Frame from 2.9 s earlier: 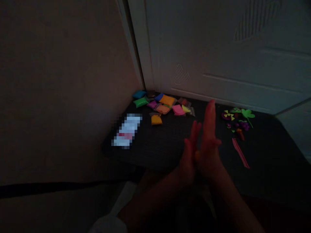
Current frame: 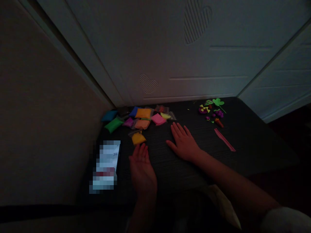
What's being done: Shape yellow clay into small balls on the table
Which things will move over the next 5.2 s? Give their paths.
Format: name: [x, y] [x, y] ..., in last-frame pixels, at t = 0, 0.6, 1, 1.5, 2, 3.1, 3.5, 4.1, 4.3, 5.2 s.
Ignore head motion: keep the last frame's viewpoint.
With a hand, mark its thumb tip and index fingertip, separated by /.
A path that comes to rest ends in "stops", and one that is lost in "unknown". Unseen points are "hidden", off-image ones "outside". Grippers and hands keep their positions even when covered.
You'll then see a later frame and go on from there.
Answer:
right hand: [170, 149]/[173, 133] [172, 155]/[171, 138] [174, 164]/[171, 144] [169, 134]/[166, 126] [165, 141]/[162, 127] [173, 137]/[167, 126] [173, 168]/[162, 152] [173, 155]/[166, 139] [175, 172]/[162, 154] [174, 165]/[163, 149]

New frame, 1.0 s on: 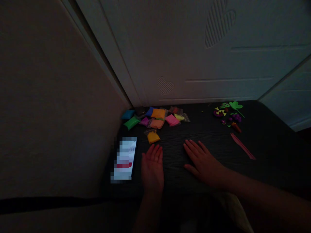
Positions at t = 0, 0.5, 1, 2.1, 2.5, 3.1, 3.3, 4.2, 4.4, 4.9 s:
right hand: [186, 163]/[183, 144] [182, 134]/[178, 125] [178, 140]/[174, 127] [185, 137]/[179, 125] [185, 167]/[174, 150] [185, 154]/[178, 138] [186, 171]/[174, 152] [186, 164]/[175, 147] [186, 155]/[179, 138] [188, 165]/[177, 146]

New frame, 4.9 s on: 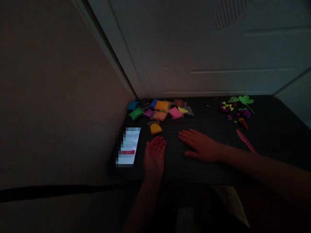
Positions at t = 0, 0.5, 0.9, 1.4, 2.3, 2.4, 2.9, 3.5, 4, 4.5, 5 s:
yellow clay piece: hidden hidden hidden hidden [200, 130] [200, 130] [200, 130] [203, 129] [199, 132] [212, 162] [205, 148]
left hand: [148, 142]/[157, 138] [151, 143]/[152, 157] [152, 142]/[153, 156] stops
right hand: [187, 157]/[179, 138] [188, 169]/[176, 149] [188, 170]/[176, 149] [187, 180]/[173, 157] [202, 120]/[191, 113] [208, 116]/[195, 112] unknown

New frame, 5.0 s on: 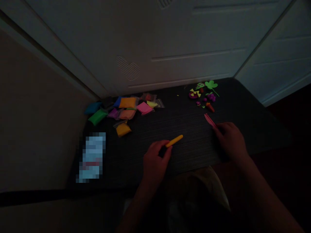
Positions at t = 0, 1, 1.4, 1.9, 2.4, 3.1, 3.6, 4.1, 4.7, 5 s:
small yellow clay bit: hidden hidden hidden hidden hidden [165, 149] [164, 150] [160, 148] [157, 147] [157, 146]
pink plastic clay knife: [213, 125] [210, 126] [206, 130] [173, 152] [171, 152] [171, 155] [172, 154] [173, 149] [191, 134] [197, 131]
left hand: [169, 148]/[168, 143] [169, 148]/[168, 143] [168, 150]/[166, 145] [167, 151]/[165, 147] [166, 151]/[165, 149] [166, 151]/[165, 148] [165, 151]/[164, 149] [160, 150]/[160, 145] [158, 149]/[158, 145] [155, 150]/[160, 142]
right hand: [215, 128]/[216, 126] [214, 128]/[213, 127] [207, 133]/[208, 134] [179, 156]/[176, 154] [179, 159]/[176, 158] [176, 158]/[174, 158] [176, 158]/[175, 159] [178, 153]/[174, 148] [195, 140]/[191, 133] [201, 135]/[198, 130]

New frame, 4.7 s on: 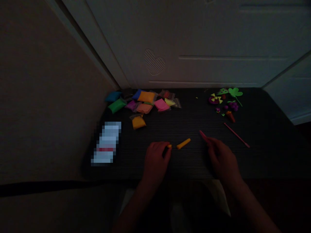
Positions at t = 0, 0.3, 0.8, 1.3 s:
pink plastic clay knife: [207, 140] [214, 138] [214, 138] [212, 134]
left hand: [170, 149]/[171, 145] [167, 149]/[173, 141] [170, 146]/[170, 143] [170, 145]/[173, 138]
right hand: [210, 147]/[207, 139] [218, 143]/[214, 138] [215, 143]/[215, 137] [204, 148]/[200, 140]

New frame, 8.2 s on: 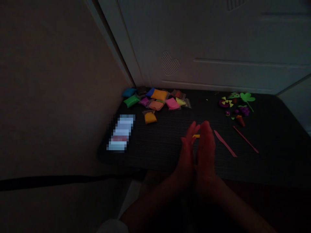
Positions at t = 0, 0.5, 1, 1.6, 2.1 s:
small yellow clay bit: hidden hidden [188, 165] [179, 165] [185, 166]

